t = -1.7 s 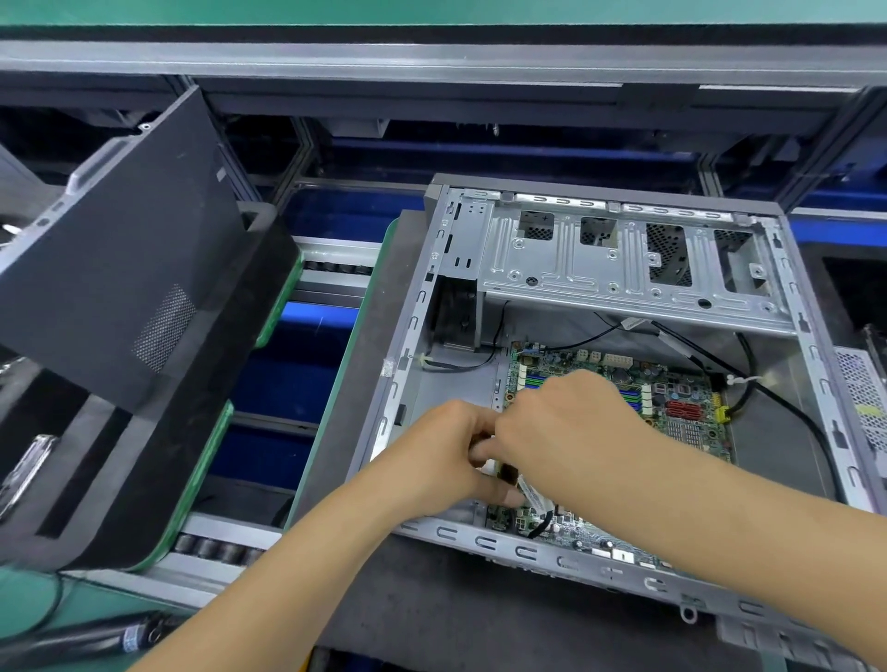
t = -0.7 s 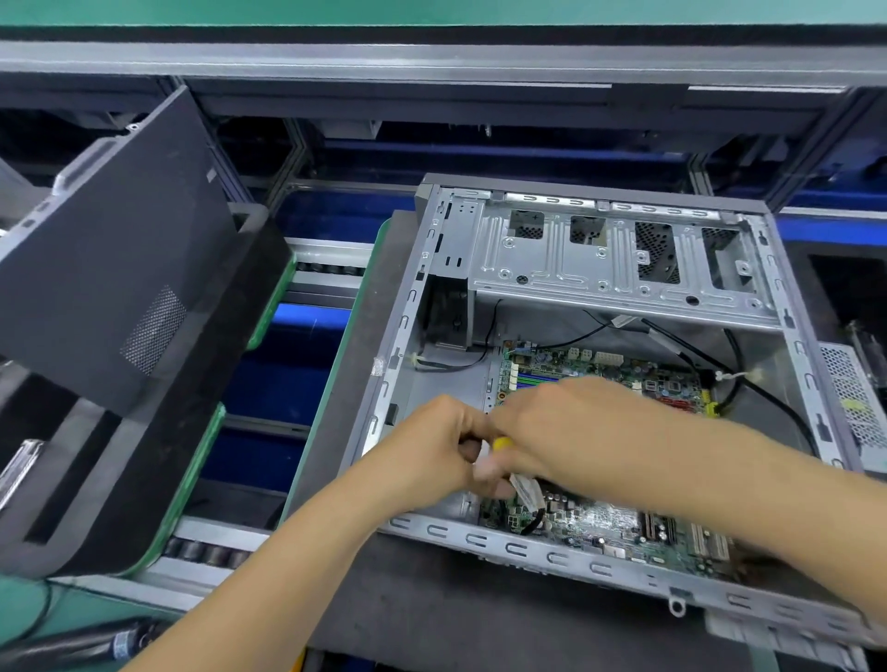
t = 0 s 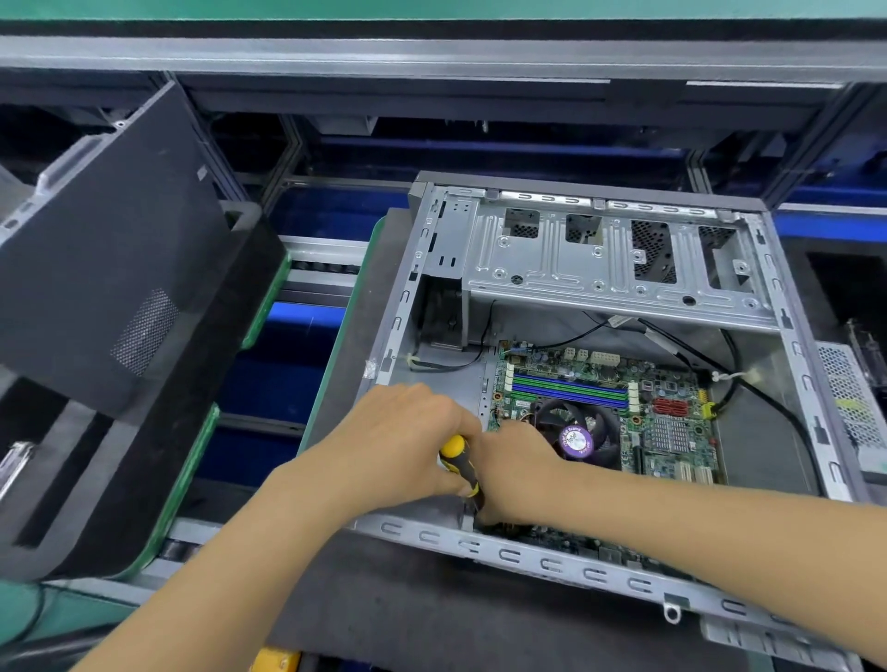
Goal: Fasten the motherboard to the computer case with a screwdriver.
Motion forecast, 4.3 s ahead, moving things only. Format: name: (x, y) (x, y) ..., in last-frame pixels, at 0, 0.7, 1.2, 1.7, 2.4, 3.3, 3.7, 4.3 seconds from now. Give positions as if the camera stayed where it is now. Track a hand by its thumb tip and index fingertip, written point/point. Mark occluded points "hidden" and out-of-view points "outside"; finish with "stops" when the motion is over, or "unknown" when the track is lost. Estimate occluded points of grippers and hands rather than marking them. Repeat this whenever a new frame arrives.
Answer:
yellow and black screwdriver: (466, 474) (469, 480) (492, 436) (519, 424) (559, 406) (549, 335) (533, 350) (540, 319)
left hand: (479, 478)/(473, 453) (481, 483)/(471, 458) (521, 497)/(467, 457) (514, 503)/(496, 489) (502, 480)/(491, 471) (457, 318)/(488, 321) (494, 330)/(523, 321) (494, 347)/(511, 332)
right hand: (468, 494)/(473, 464) (475, 508)/(480, 478) (471, 435)/(500, 422) (503, 456)/(514, 458) (586, 389)/(562, 383) (592, 365)/(546, 365) (492, 376)/(489, 356) (503, 340)/(507, 340)

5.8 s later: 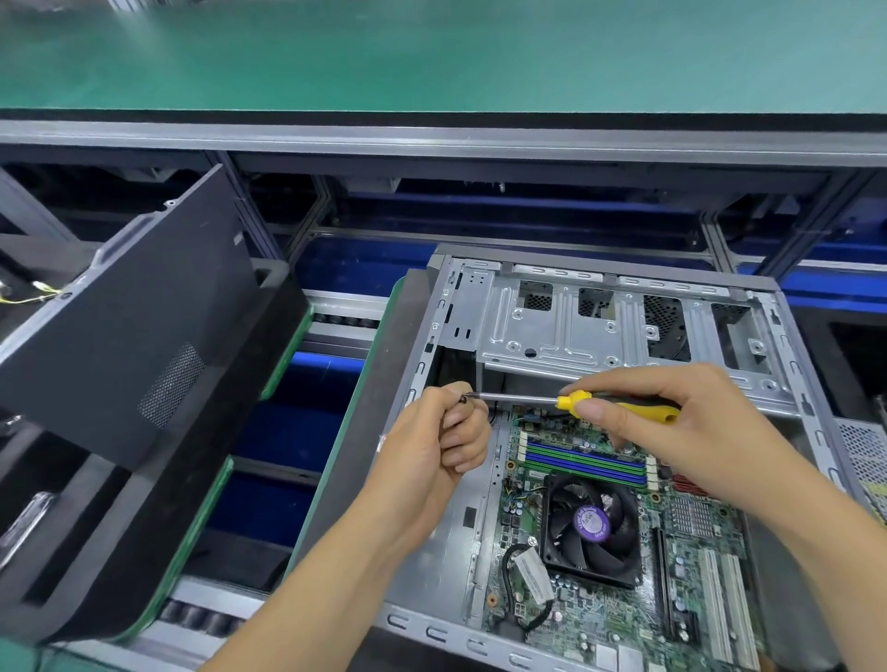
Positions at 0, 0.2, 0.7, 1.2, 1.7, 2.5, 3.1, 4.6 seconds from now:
yellow and black screwdriver: (575, 403) (575, 403) (593, 416) (622, 460) (528, 556) (524, 562) (523, 562) hidden
small black screw: (464, 398) (463, 398) (482, 411) (507, 468) hidden hidden hidden hidden
left hand: (466, 392)/(438, 428) (466, 393)/(435, 425) (479, 395)/(468, 442) (433, 352)/(475, 387) (451, 344)/(490, 391) (458, 350)/(490, 390) (460, 349)/(491, 389) (514, 600)/(502, 581)
right hand: (583, 414)/(559, 397) (585, 423)/(561, 394) (601, 406)/(591, 415) (634, 479)/(627, 450) (513, 552)/(516, 533) (509, 557)/(515, 541) (508, 556)/(516, 538) (486, 555)/(492, 538)

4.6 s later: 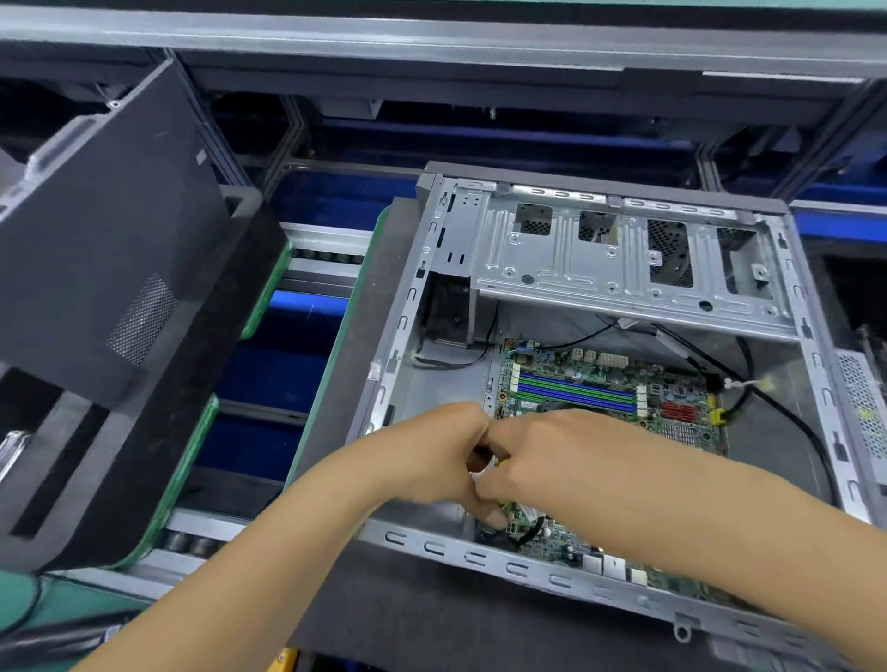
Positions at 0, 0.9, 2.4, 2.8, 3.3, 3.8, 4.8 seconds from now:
yellow and black screwdriver: hidden (496, 477) (509, 492) (510, 493) (510, 493) (517, 479) (689, 399)
left hand: (510, 516)/(498, 500) (484, 520)/(475, 476) (517, 511)/(495, 491) (519, 523)/(504, 507) (497, 491)/(492, 487) (467, 431)/(489, 437) (581, 402)/(565, 444)
right hand: (482, 476)/(488, 461) (472, 486)/(494, 454) (471, 474)/(524, 446) (463, 490)/(551, 467) (514, 466)/(512, 443) (537, 457)/(520, 459) (719, 381)/(702, 388)

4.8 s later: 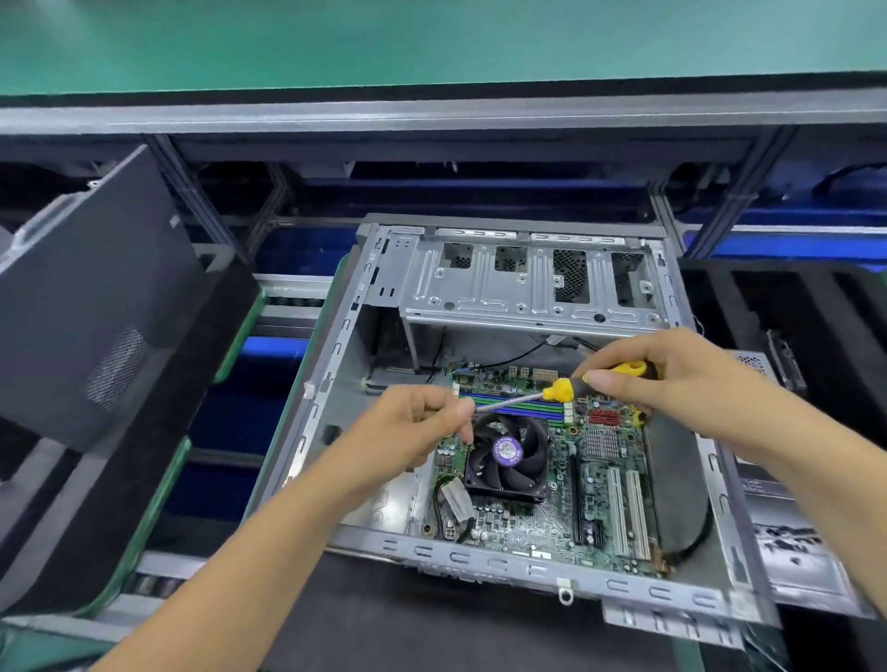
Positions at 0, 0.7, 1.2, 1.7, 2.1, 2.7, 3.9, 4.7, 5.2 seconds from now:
yellow and black screwdriver: (561, 391) (529, 408) (578, 353) (672, 357) (697, 407) outside (786, 551) (778, 559) (775, 559)
left hand: (476, 401)/(467, 439) (417, 501)/(425, 497) (564, 402)/(548, 404) (575, 390)/(563, 399) (660, 406)/(681, 442) (827, 502)/(839, 496) (758, 479)/(788, 506) (763, 490)/(785, 514) (755, 488)/(785, 514)
right hand: (581, 373)/(572, 381) (550, 390)/(541, 408) (578, 387)/(549, 373) (589, 382)/(569, 371) (658, 414)/(663, 435) outside (733, 520)/(736, 517) (734, 525)/(719, 521) (742, 511)/(739, 513)

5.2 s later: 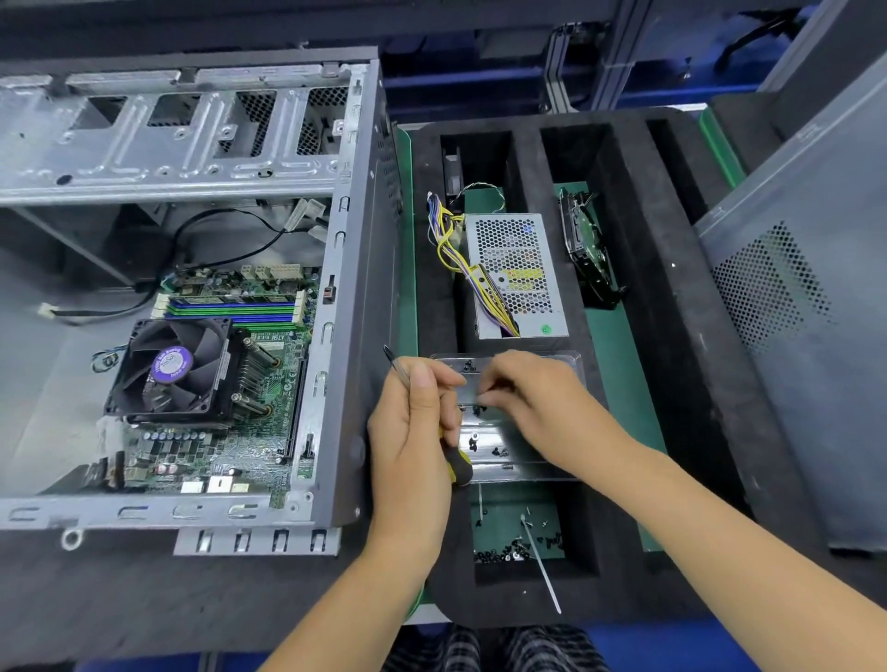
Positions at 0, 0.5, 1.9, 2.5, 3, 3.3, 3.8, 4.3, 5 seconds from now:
yellow and black screwdriver: (438, 438) (440, 434) outside outside outside outside outside outside outside
small black screw: (480, 409) hidden hidden hidden outside (3, 255) outside outside outside
left hand: (421, 359)/(463, 385) (426, 358)/(461, 382) outside outside outside/(39, 259) outside/(36, 254) outside outside outside
right hand: (485, 391)/(480, 393) (492, 418)/(511, 419) outside outside outside outside outside outside outside

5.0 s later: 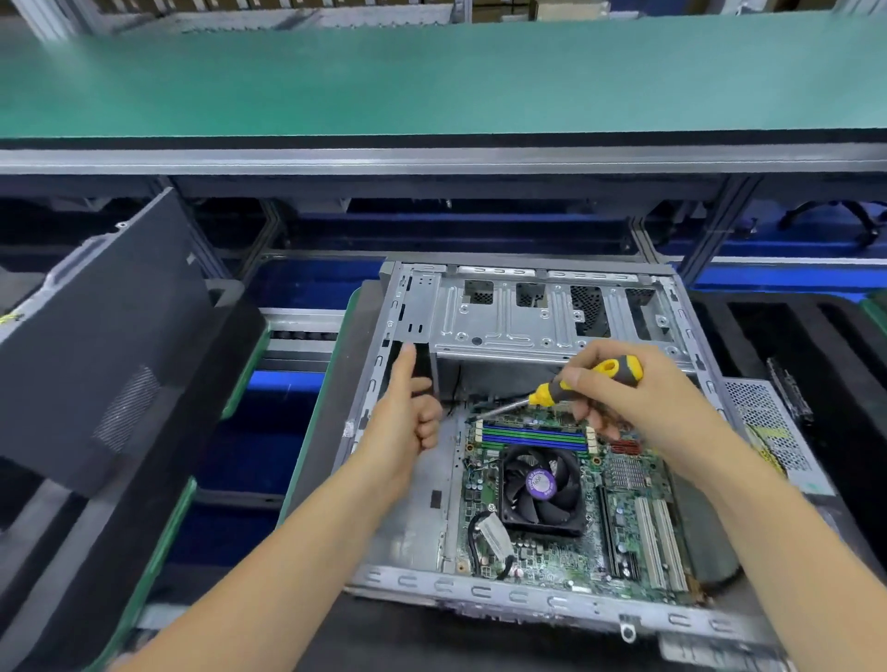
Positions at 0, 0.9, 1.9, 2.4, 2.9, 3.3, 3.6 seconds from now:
yellow and black screwdriver: (546, 395) (472, 502) (470, 507) (473, 512) (469, 508) (466, 502) (464, 519)
left hand: (413, 341)/(440, 376) (435, 321)/(458, 369) (442, 346)/(461, 373) (474, 562)/(477, 512) (482, 556)/(465, 536) (475, 549)/(460, 547) (477, 554)/(470, 540)
right hand: (558, 372)/(566, 387) (447, 505)/(476, 502) (444, 510)/(476, 504) (449, 531)/(465, 479) (430, 529)/(471, 490) (449, 501)/(483, 483) (490, 490)/(449, 472)

